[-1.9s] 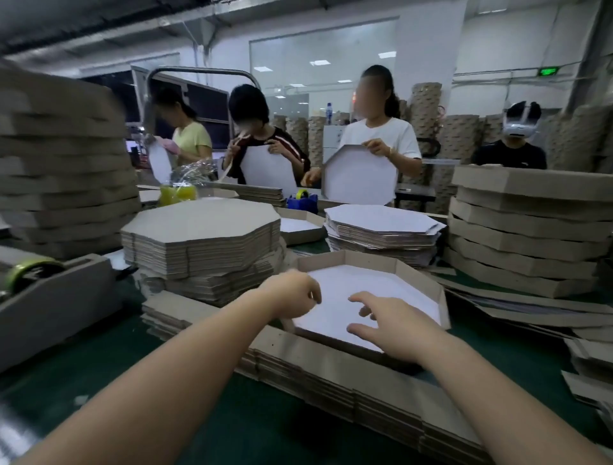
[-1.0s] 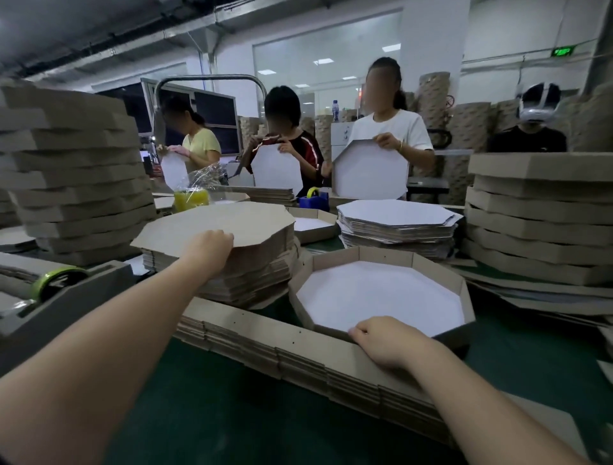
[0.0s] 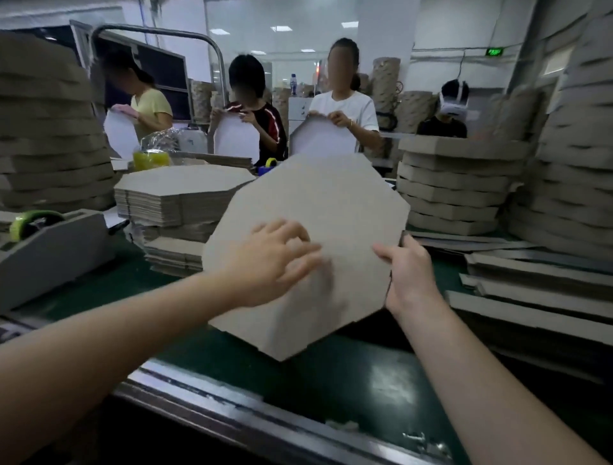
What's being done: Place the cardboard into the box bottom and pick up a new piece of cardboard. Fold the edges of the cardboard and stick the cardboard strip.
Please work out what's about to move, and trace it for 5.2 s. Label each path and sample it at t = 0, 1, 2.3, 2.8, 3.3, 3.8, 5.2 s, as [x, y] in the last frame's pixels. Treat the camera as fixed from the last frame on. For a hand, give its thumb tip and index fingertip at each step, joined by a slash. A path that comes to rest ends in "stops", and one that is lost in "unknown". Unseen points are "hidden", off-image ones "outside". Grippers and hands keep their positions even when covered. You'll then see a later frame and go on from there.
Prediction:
octagonal cardboard panel: [308, 251] outside [429, 429] stops
long creased cardboard strip: [277, 262] [277, 262] [293, 269] [338, 279] [365, 267] [481, 144] outside
left hand: [318, 258]/[320, 248] [458, 369]/[455, 352] [334, 274]/[344, 296] [293, 250]/[293, 251] [265, 192]/[265, 186] [415, 89]/[394, 60] outside
right hand: [372, 249]/[373, 229] [470, 358]/[458, 360] [418, 279]/[424, 263] [476, 337]/[461, 304] [542, 366]/[517, 349] outside/[570, 333] outside

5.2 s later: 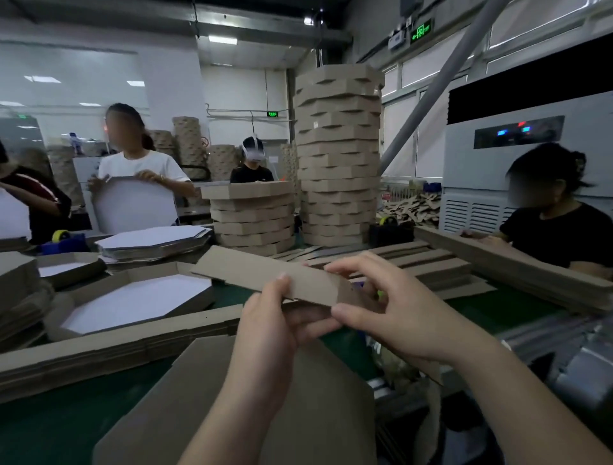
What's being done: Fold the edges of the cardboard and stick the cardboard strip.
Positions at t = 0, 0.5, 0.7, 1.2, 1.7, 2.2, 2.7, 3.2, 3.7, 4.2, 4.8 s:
octagonal cardboard panel: [287, 422] [266, 439] [275, 447] [294, 459] [291, 463] [287, 462] outside outside outside stops
long creased cardboard strip: [321, 286] [314, 311] [303, 313] [286, 330] [280, 341] [280, 340] [283, 342] [313, 350] stops
piece of clear tape: hidden hidden hidden hidden hidden hidden hidden hidden hidden [407, 331] [355, 353]
left hand: [288, 273]/[315, 271] [239, 339]/[230, 326] [238, 351]/[231, 354] [258, 365]/[221, 364] [247, 367]/[214, 364] [247, 361]/[210, 364] [254, 366]/[243, 318] [289, 357]/[307, 338] [290, 358]/[311, 342] [288, 359]/[309, 342] [295, 361]/[293, 353]
right hand: [329, 312]/[318, 270] [324, 332]/[316, 298] [320, 331]/[309, 302] [311, 343]/[296, 322] [313, 355]/[294, 333] [311, 359]/[290, 333] [313, 361]/[292, 334] [311, 363]/[295, 334] [411, 309]/[409, 326] [413, 330]/[413, 336] [359, 357]/[354, 366]

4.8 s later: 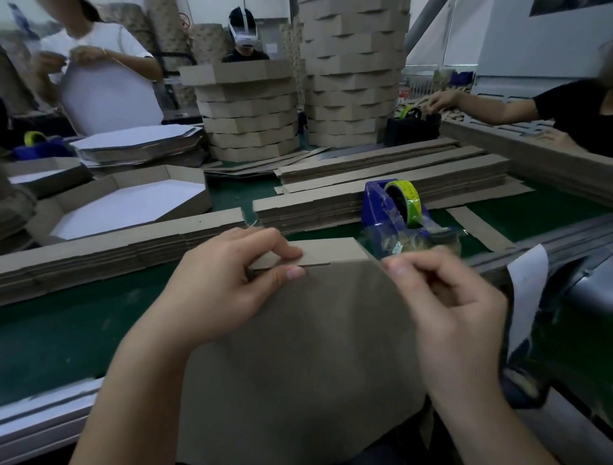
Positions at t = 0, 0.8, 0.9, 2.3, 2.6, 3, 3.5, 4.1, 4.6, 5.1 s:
octagonal cardboard panel: [302, 364] [295, 372] [295, 372] [315, 392] [315, 378] [323, 379] [308, 385] [313, 382] [303, 384] [304, 386]
long creased cardboard strip: [326, 251] [330, 253] [331, 252] [347, 262] [364, 264] [345, 263] [334, 280] [352, 286] [348, 282] [350, 288]
piece of clear tape: [381, 257] [307, 286] [305, 283] [316, 283] hidden hidden hidden hidden hidden hidden
left hand: [301, 267]/[299, 258] [293, 275]/[313, 249] [289, 273]/[318, 249] [361, 310]/[334, 259] [381, 288]/[368, 239] [288, 303]/[298, 259] [295, 300]/[318, 278] [339, 302]/[364, 276] [326, 301]/[343, 278] [324, 313]/[344, 289]
right hand: [387, 263]/[378, 272] [307, 270]/[299, 302] [306, 274]/[296, 300] [365, 257]/[352, 274] [387, 265]/[378, 294] [384, 251]/[376, 246] [354, 275]/[339, 262] [355, 263]/[333, 261] [353, 265]/[352, 283] [351, 265]/[355, 286]

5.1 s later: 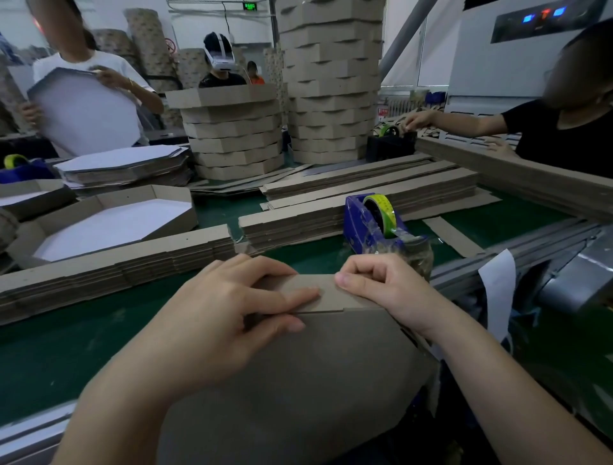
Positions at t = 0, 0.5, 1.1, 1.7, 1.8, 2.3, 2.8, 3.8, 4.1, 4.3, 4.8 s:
octagonal cardboard panel: [287, 388] [281, 404] [283, 398] [285, 393] [281, 391] [283, 401] [287, 410] [298, 395] [290, 393] [284, 398] [308, 376]
long creased cardboard strip: [329, 294] [340, 293] [346, 289] [341, 284] [340, 283] [348, 284] [347, 283] [339, 279] [326, 282] [325, 287] [338, 259]
piece of clear tape: hidden hidden [412, 235] [410, 246] [390, 260] [318, 287] [318, 305] [317, 295] hidden hidden hidden
left hand: [303, 317]/[323, 295] [313, 309]/[330, 288] [312, 303]/[330, 285] [313, 302]/[322, 285] [309, 301]/[312, 292] [308, 302]/[313, 294] [308, 298]/[334, 287] [324, 306]/[316, 291] [317, 321]/[320, 274] [365, 310]/[350, 259] [300, 299]/[306, 258]
right hand: [329, 273]/[334, 293] [412, 218]/[411, 236] [417, 235]/[417, 238] [415, 250]/[415, 257] [393, 264]/[387, 273] [322, 298]/[312, 317] [316, 300]/[305, 324] [367, 289]/[352, 311] [343, 269]/[333, 277] [347, 265]/[334, 281] [380, 252]/[366, 261]

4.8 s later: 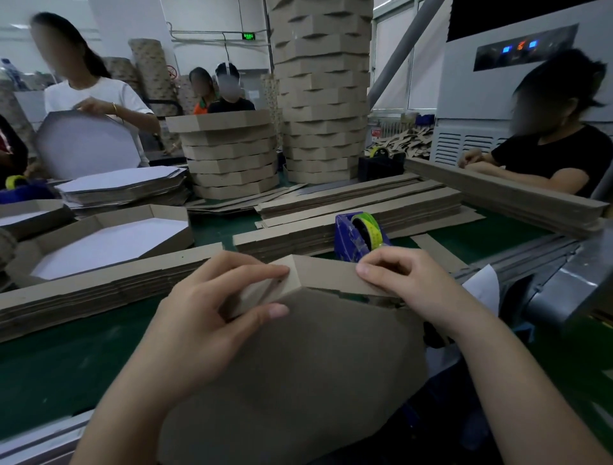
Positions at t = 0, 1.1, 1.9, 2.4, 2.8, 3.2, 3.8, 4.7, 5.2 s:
octagonal cardboard panel: [292, 383] [339, 392] [306, 390] [303, 385] [308, 379] [307, 383] [308, 384] [292, 389] [286, 392]
long creased cardboard strip: [321, 274] [324, 287] [322, 287] [329, 282] [334, 280] [336, 281] [332, 279] [333, 282] [331, 284]
piece of clear tape: hidden hidden hidden hidden hidden [396, 261] [391, 253] [308, 305] [306, 309]
left hand: [284, 310]/[291, 273] [276, 335]/[280, 291] [294, 305]/[312, 288] [301, 303]/[321, 282] [300, 302]/[319, 279] [304, 299]/[323, 279] [304, 301]/[311, 288] [295, 305]/[320, 285] [322, 302]/[307, 306]
right hand: [360, 268]/[349, 276] [368, 281]/[354, 269] [320, 258]/[300, 265] [398, 229]/[394, 245] [387, 247]/[389, 253] [408, 264]/[407, 265] [398, 249]/[394, 256] [311, 303]/[300, 327] [314, 326]/[291, 325]

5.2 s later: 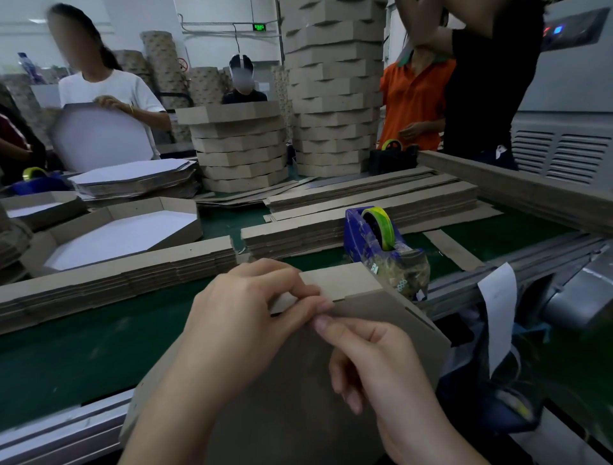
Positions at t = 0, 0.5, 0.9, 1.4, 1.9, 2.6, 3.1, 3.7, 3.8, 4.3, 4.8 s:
octagonal cardboard panel: [292, 393] [294, 394] [281, 397] [296, 393] [288, 394] [284, 395] [282, 403] [288, 406] [282, 407] [279, 409] [284, 411]
long creased cardboard strip: [340, 281] [322, 280] [329, 276] [312, 285] [318, 284] [322, 284] [323, 285] [326, 284] [319, 283] [321, 286] [325, 286]
piece of clear tape: [314, 307] [298, 300] hidden hidden hidden hidden hidden hidden hidden hidden hidden
piece of clear tape: hidden hidden hidden hidden hidden hidden [413, 256] [374, 284] [325, 298] [301, 314] [296, 312]
left hand: [331, 300]/[315, 303] [303, 337]/[304, 281] [350, 298]/[334, 262] [253, 313]/[269, 279] [298, 302]/[317, 281] [291, 300]/[313, 281] [298, 294]/[313, 279] [295, 291]/[312, 277] [290, 298]/[301, 286] [286, 305]/[287, 293] [309, 286]/[297, 296]
right hand: [322, 325]/[298, 324] [379, 285]/[376, 263] [379, 272]/[355, 266] [362, 275]/[357, 271] [332, 270]/[324, 264] [398, 238]/[400, 245] [425, 259]/[429, 261] [374, 282]/[370, 288] [331, 293]/[324, 303] [303, 296]/[293, 323] [299, 313]/[287, 327]

